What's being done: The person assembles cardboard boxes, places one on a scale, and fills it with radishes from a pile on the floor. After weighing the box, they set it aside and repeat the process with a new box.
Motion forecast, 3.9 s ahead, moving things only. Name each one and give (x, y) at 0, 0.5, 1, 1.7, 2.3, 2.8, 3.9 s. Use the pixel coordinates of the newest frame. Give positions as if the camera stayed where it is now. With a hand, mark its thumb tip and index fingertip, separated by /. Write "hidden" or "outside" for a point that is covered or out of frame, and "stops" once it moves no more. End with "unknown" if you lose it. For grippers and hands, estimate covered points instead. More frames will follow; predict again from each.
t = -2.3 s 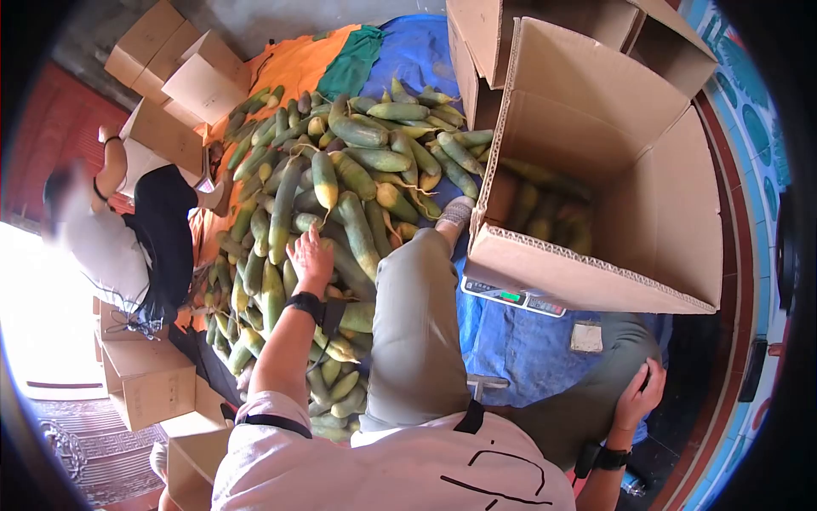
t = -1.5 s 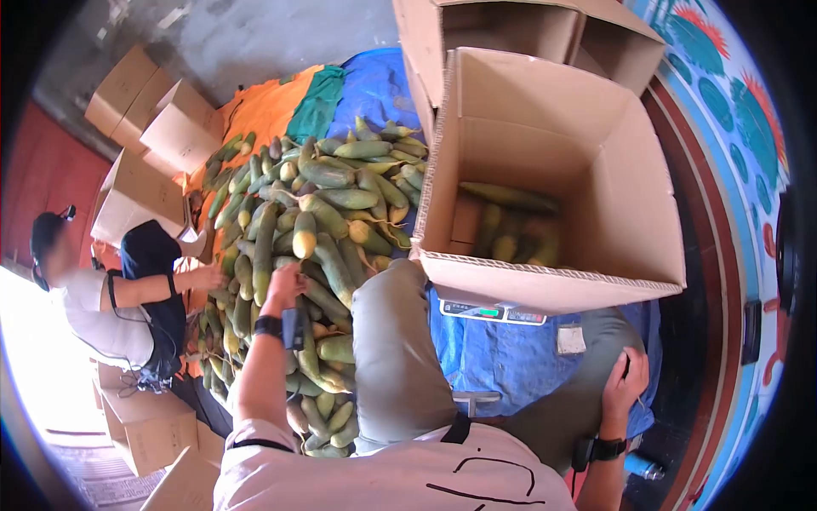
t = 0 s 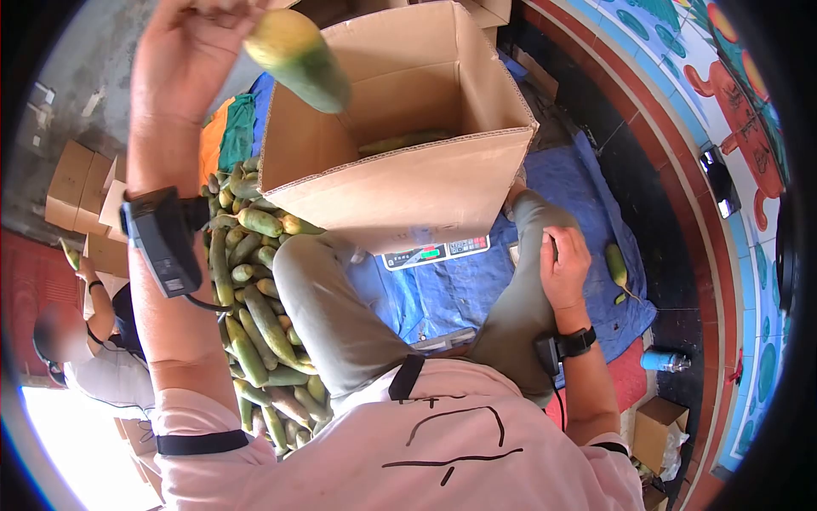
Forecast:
short green radish with yellow end: (299, 60) (410, 138) hidden hidden hidden hidden hidden
left hand: outside/(185, 11) (387, 92)/(393, 106) (244, 132)/(255, 127) (269, 220)/(267, 211) (276, 293)/(269, 290) (279, 304)/(268, 296) (306, 324)/(287, 315)

